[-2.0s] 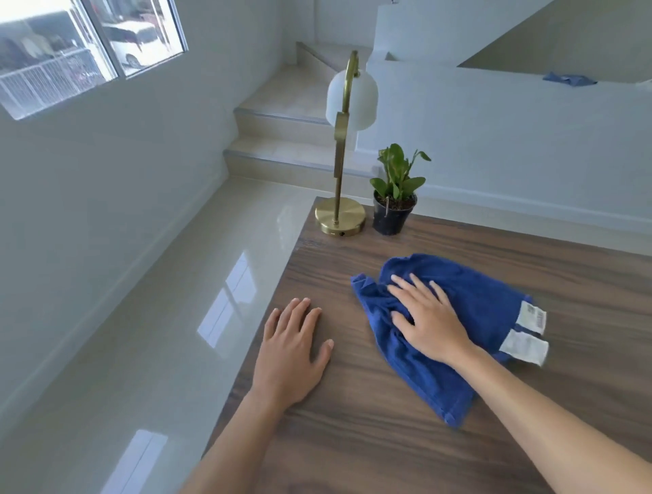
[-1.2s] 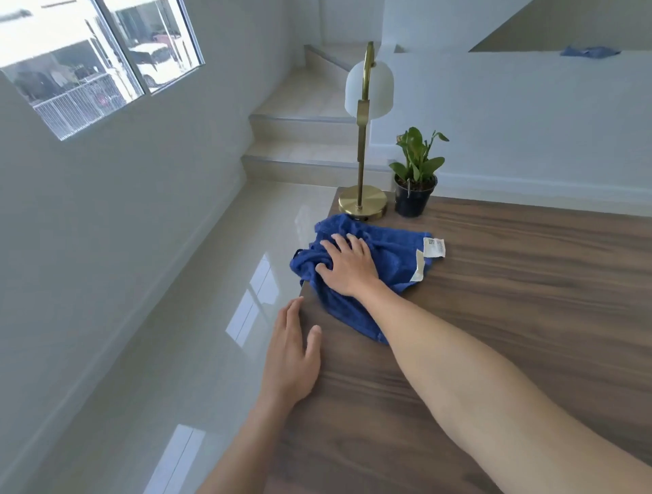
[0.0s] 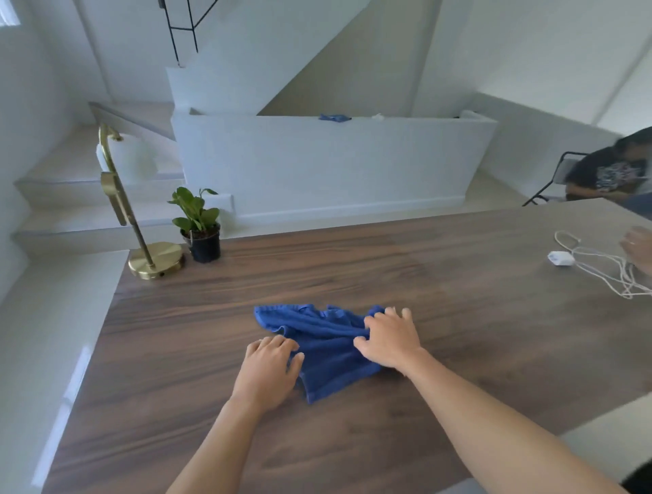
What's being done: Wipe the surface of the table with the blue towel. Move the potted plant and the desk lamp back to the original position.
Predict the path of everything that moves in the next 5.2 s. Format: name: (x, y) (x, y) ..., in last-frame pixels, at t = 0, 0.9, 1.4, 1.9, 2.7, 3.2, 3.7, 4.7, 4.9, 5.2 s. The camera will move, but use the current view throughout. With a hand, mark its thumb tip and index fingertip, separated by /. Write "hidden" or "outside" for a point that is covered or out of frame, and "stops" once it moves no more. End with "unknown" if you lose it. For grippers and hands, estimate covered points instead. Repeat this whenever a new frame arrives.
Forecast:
blue towel with white tags: (326, 344) (372, 342) (369, 354) stops
small plant in black pot: (201, 229) (201, 229) (201, 229) (201, 229) (252, 214) (335, 211) (341, 213) stops
brass desk lamp with white shade: (124, 204) (124, 204) (124, 204) (124, 204) (124, 204) (124, 204) (124, 204) (124, 204) (130, 196) (147, 192)
left hand: (299, 352)/(298, 346) (418, 357)/(398, 331) (290, 293)/(292, 300) (186, 258)/(181, 253) (250, 224)/(234, 212) (335, 223)/(320, 210) (328, 232)/(325, 230) (152, 265)/(130, 267) (162, 269)/(131, 268) (174, 262)/(145, 268)
right hand: (359, 337)/(370, 335) (442, 327)/(439, 315) (316, 276)/(327, 295) (239, 239)/(240, 234) (256, 226)/(262, 215) (342, 225)/(343, 212) (356, 235)/(354, 238) (138, 235)/(141, 227) (136, 234)/(141, 235) (150, 225)/(154, 230)

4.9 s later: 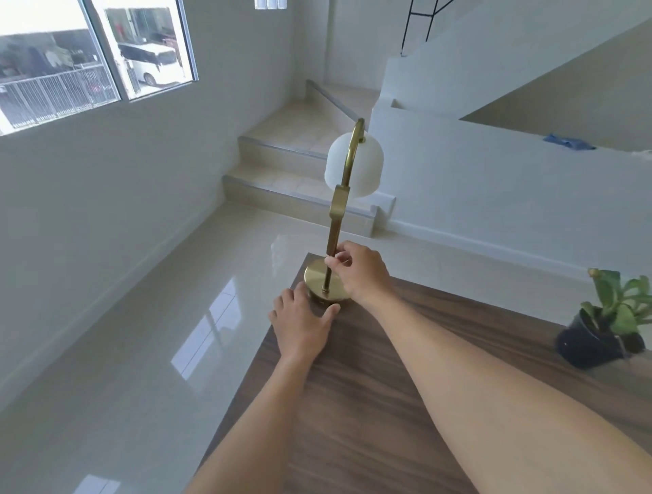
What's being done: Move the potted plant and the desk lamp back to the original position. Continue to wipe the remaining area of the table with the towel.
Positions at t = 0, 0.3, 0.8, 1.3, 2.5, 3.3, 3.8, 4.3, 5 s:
blue towel with white tags: outside outside outside outside outside outside (422, 465) (406, 362) (415, 338)
brass desk lamp with white shade: (339, 209) (360, 211) (497, 235) (579, 266) (579, 293) stops
left hand: (334, 301)/(305, 284) (350, 299)/(317, 289) (475, 327)/(433, 310) (543, 357)/(491, 333) outside/(580, 483) outside/(417, 485) (337, 397)/(329, 370) (334, 387)/(322, 357) (327, 388)/(318, 359)
right hand: (328, 255)/(331, 256) (347, 252)/(347, 257) (482, 280)/(480, 286) (560, 311)/(552, 314) outside outside (420, 424)/(453, 391) (373, 311)/(391, 294) (389, 295)/(407, 284)

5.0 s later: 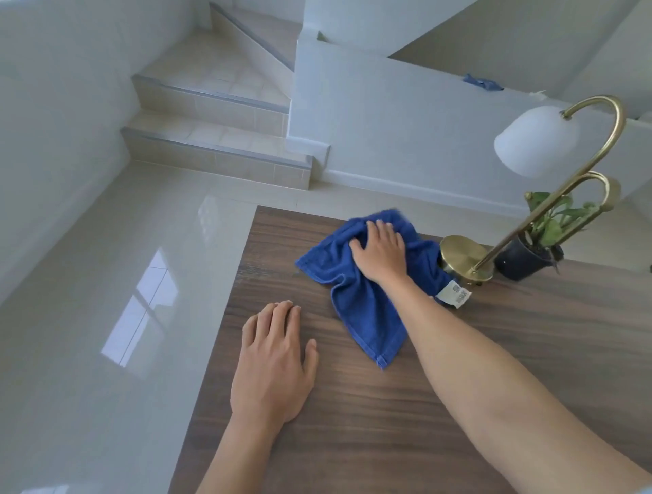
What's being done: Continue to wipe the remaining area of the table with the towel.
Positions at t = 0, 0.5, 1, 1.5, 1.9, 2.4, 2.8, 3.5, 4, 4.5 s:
blue towel with white tags: (372, 280) (372, 290) (332, 300) (301, 269) (300, 285) (302, 277) (310, 303) (378, 288) (319, 287) (304, 324)
left hand: (310, 343)/(293, 316) (310, 344)/(302, 318) (287, 380)/(273, 344) (286, 380)/(274, 351) (288, 388)/(267, 385) (283, 385)/(266, 381) (278, 386)/(266, 380) (279, 380)/(267, 374) (210, 397)/(209, 388) (122, 476)/(210, 469)
right hand: (353, 240)/(367, 227) (355, 256)/(361, 255) (294, 277)/(304, 269) (274, 236)/(282, 213) (291, 259)/(286, 245) (284, 244)/(277, 223) (302, 285)/(304, 257) (361, 249)/(380, 233) (270, 262)/(275, 238) (264, 284)/(267, 257)

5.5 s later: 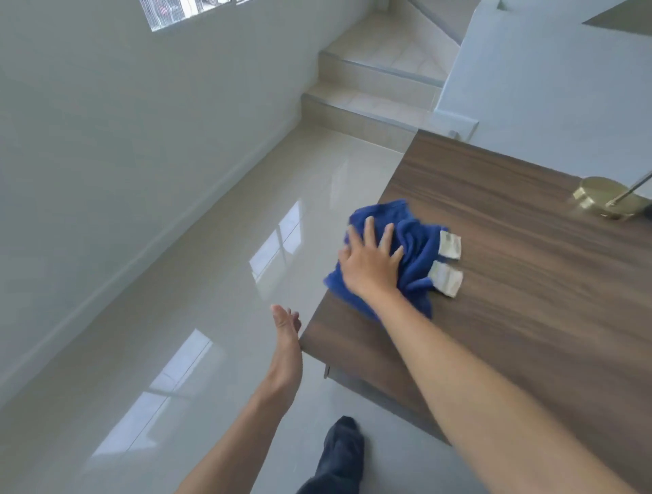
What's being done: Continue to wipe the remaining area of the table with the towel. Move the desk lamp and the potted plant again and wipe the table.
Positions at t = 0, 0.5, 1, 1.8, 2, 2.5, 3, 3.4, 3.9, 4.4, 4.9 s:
blue towel with white tags: (389, 260) (399, 326) (549, 364) outside outside outside stops
brass desk lamp with white shade: (616, 196) (616, 196) (616, 196) (616, 196) (616, 196) (616, 196) outside outside outside (537, 136) (507, 172)
left hand: (278, 306)/(292, 306) (298, 314)/(290, 286) (438, 331)/(423, 291) outside outside/(651, 395) (617, 255)/(608, 248) (638, 217)/(602, 191) (633, 218)/(584, 195) (598, 215)/(546, 189) (499, 236)/(448, 210) (486, 270)/(432, 248)
right hand: (348, 245)/(353, 225) (352, 313)/(373, 277) (553, 328)/(573, 310) outside outside outside outside outside (627, 154)/(613, 161) (509, 177)/(500, 178) (485, 213)/(479, 210)

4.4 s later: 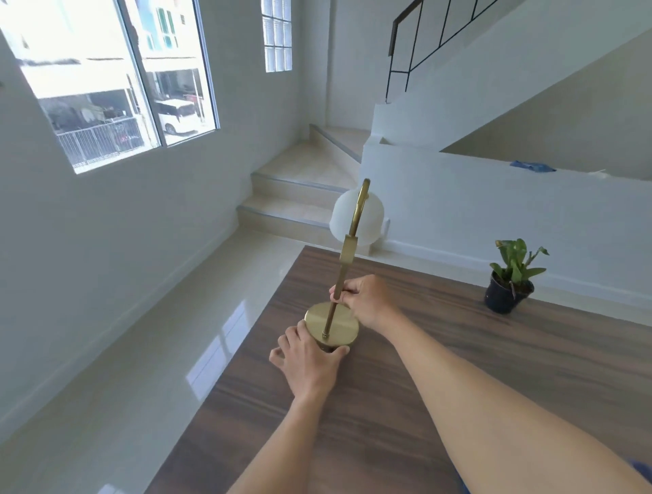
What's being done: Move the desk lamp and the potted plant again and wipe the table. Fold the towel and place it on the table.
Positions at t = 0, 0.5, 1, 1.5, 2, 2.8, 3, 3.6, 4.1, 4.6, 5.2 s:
blue towel with white tags: (642, 472) (642, 472) (642, 472) (642, 472) (642, 472) (642, 472) (642, 472) (642, 472) (642, 472) (642, 472) outside
small plant in black pot: (511, 278) (511, 278) (511, 278) (511, 278) (511, 278) (504, 275) (487, 276) (398, 331) (383, 358) (386, 347) (386, 347)
brass desk lamp with white shade: (345, 263) (328, 293) (327, 297) (320, 299) stops
left hand: (348, 343)/(306, 323) (338, 379)/(295, 362) (334, 381)/(294, 369) (430, 365)/(413, 374) (493, 315)/(484, 304) (496, 293)/(485, 275) (472, 289)/(463, 276) (379, 347)/(370, 328) (365, 381)/(357, 354) (432, 427)/(437, 445) (477, 384)/(482, 370)
right hand: (334, 295)/(329, 296) (316, 330)/(311, 328) (326, 341)/(321, 338) (472, 369)/(478, 392) (559, 332)/(553, 330) (510, 297)/(509, 282) (491, 298)/(487, 288) (405, 356)/(404, 340) (388, 387)/(395, 358) (482, 411)/(471, 418) outside/(632, 444)

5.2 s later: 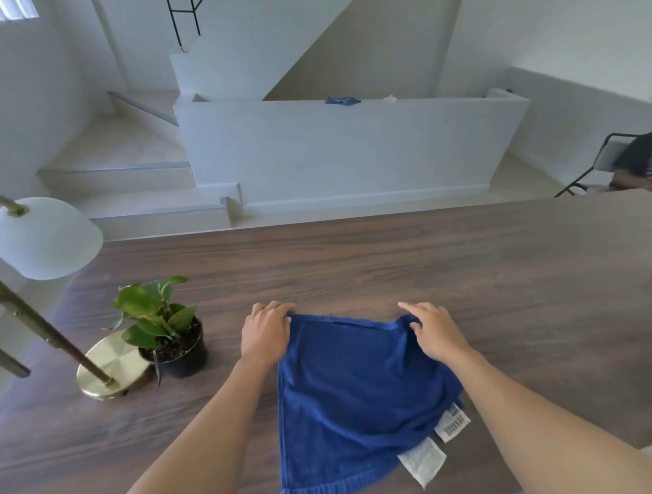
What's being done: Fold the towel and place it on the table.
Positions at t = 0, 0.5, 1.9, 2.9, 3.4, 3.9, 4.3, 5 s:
blue towel with white tags: (362, 397) (356, 365) (240, 284) (319, 269) (340, 260) (359, 344) (370, 448) (350, 410)
left hand: (286, 314)/(291, 300) (269, 291)/(265, 301) (185, 155)/(236, 169) (243, 223)/(236, 222) (293, 189)/(301, 172) (316, 375)/(326, 360) outside (341, 391)/(324, 358)
right hand: (416, 323)/(402, 304) (422, 277)/(418, 277) (225, 182)/(211, 168) (347, 155)/(326, 153) (412, 181)/(393, 172) (428, 351)/(415, 346) (455, 483)/(435, 483) (361, 374)/(357, 344)

